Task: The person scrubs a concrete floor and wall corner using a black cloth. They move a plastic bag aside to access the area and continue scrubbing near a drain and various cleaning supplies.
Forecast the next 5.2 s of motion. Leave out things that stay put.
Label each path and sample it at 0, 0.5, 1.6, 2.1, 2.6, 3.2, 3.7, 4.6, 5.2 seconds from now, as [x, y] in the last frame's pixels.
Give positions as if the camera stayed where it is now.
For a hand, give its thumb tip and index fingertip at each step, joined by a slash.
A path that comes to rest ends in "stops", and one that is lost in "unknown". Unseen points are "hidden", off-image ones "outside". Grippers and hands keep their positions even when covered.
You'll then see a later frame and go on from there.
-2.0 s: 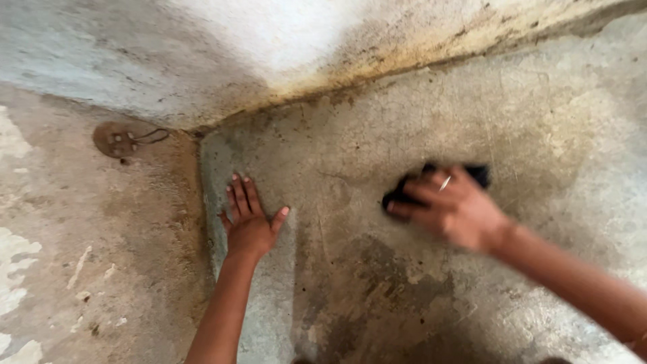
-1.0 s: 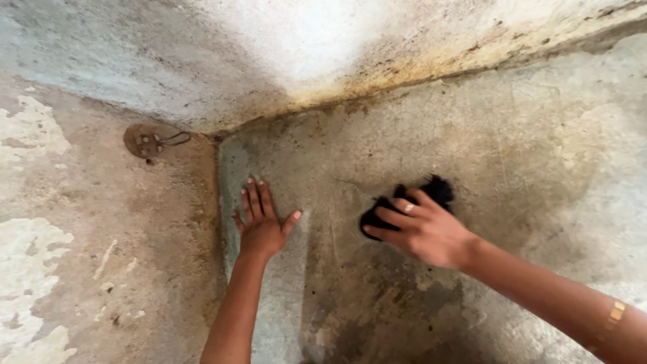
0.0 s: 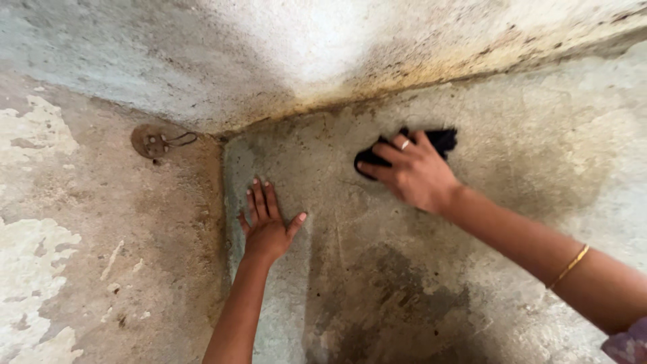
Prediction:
black cloth: [404, 154] [420, 177] [405, 181] [405, 196] [382, 134] [406, 192] [407, 188] [382, 132] [415, 185]
right hand: [387, 175]/[357, 164] [398, 231]/[367, 203] [384, 172]/[383, 156] [405, 221]/[369, 216] [368, 160]/[353, 143] [433, 166]/[414, 140] [419, 141]/[409, 114] [368, 158]/[346, 142] [400, 210]/[375, 192]

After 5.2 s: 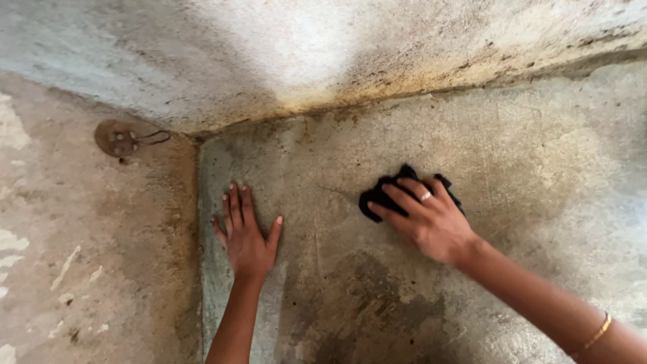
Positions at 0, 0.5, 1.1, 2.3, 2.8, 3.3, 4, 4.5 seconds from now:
black cloth: [407, 196] [389, 133] [399, 151] [408, 123] [407, 120] [454, 248] [435, 171] [452, 174]
left hand: [281, 216]/[244, 187] [280, 215]/[247, 188] [367, 209]/[343, 177] [438, 225]/[407, 189] [434, 223]/[407, 191] [321, 200]/[310, 180] stops
right hand: [391, 220]/[367, 202] [370, 156]/[357, 137] [382, 173]/[368, 152] [390, 143]/[378, 123] [390, 145]/[376, 125] [436, 266]/[412, 253] [422, 195]/[396, 176] [444, 196]/[413, 181]

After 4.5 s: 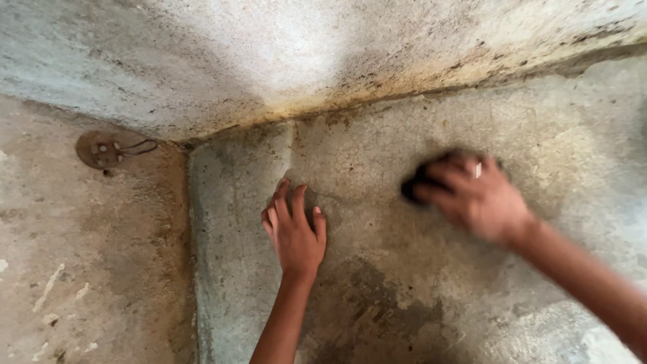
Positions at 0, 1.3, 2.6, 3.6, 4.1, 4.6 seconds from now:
black cloth: [449, 179] [433, 113] [416, 144] [379, 155] [401, 238] [394, 177]
right hand: [442, 201]/[410, 187] [413, 132]/[397, 115] [387, 164]/[380, 143] [346, 178]/[340, 154] [374, 263]/[355, 246] [362, 190]/[346, 177]

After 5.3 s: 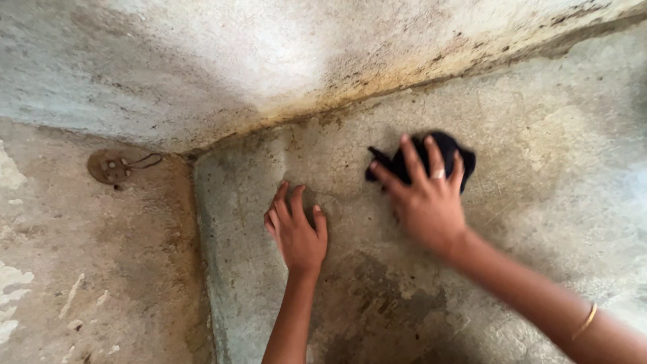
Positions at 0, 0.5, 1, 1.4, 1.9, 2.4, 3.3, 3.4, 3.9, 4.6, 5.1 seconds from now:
black cloth: [425, 163] [437, 132] [465, 174] [406, 149] [450, 176] [445, 119] [475, 146] [437, 189] [472, 180] [505, 166] [512, 183]
left hand: [315, 206]/[301, 187] [315, 204]/[302, 186] [316, 206]/[303, 188] [313, 206]/[301, 189] [313, 207]/[300, 190] [314, 207]/[301, 190] [311, 208]/[299, 190] [311, 206]/[297, 190] [524, 178]/[467, 139] [527, 209]/[551, 152] [596, 192]/[634, 129]
right hand: [388, 197]/[374, 163] [409, 162]/[390, 136] [445, 184]/[456, 148] [371, 186]/[370, 146] [430, 205]/[411, 174] [414, 152]/[411, 120] [427, 166]/[451, 119] [420, 186]/[439, 144] [542, 149]/[536, 144] [545, 166]/[551, 155] outside

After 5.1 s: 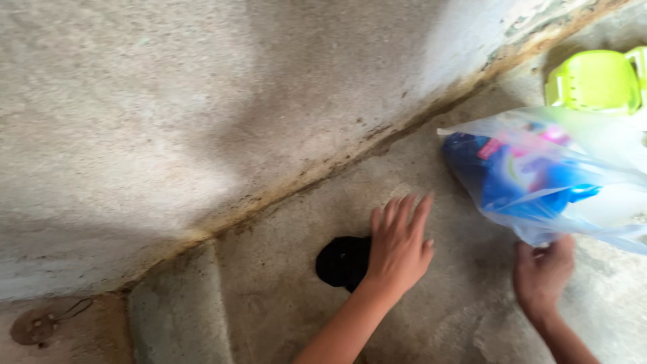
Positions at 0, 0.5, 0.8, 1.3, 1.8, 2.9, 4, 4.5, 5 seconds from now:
black cloth: [349, 263] [349, 263] [349, 263] [349, 263] [349, 263] [349, 263] [349, 263] [355, 257] [378, 254]
clear plastic bag with blue packets: [541, 177] [553, 169] [541, 169] [513, 172] [425, 170] [295, 244] [298, 275] [294, 271] [291, 270]
left hand: [430, 241]/[428, 195] [469, 168]/[498, 111] [468, 175]/[484, 121] [459, 191]/[451, 140] [380, 204]/[359, 157] [246, 277]/[242, 224] [287, 236]/[287, 215] [343, 237]/[349, 221] [337, 249]/[343, 224]
right hand: [524, 236]/[539, 221] [538, 186]/[547, 171] [524, 183]/[526, 178] [502, 187]/[500, 175] [431, 211]/[419, 187] [316, 211]/[299, 208] [320, 257]/[310, 250] [345, 294]/[345, 247] [387, 268]/[380, 239]

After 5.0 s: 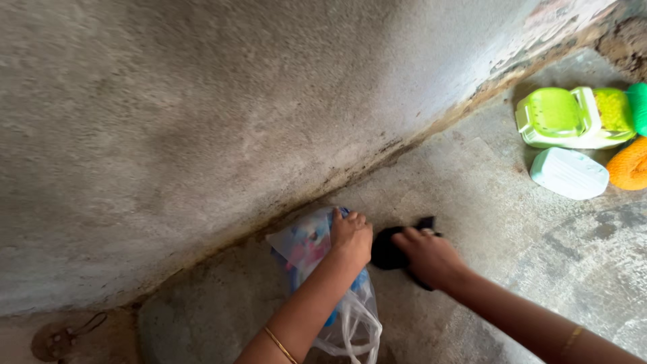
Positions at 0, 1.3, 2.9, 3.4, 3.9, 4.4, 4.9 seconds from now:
black cloth: [404, 251] [429, 238] outside outside outside outside outside
clear plastic bag with blue packets: [318, 273] [305, 269] hidden hidden hidden hidden hidden
left hand: [362, 250]/[364, 229] [371, 243]/[367, 224] [366, 232]/[357, 221] unknown
right hand: [410, 264]/[400, 239] [418, 260]/[408, 233] outside outside outside outside outside

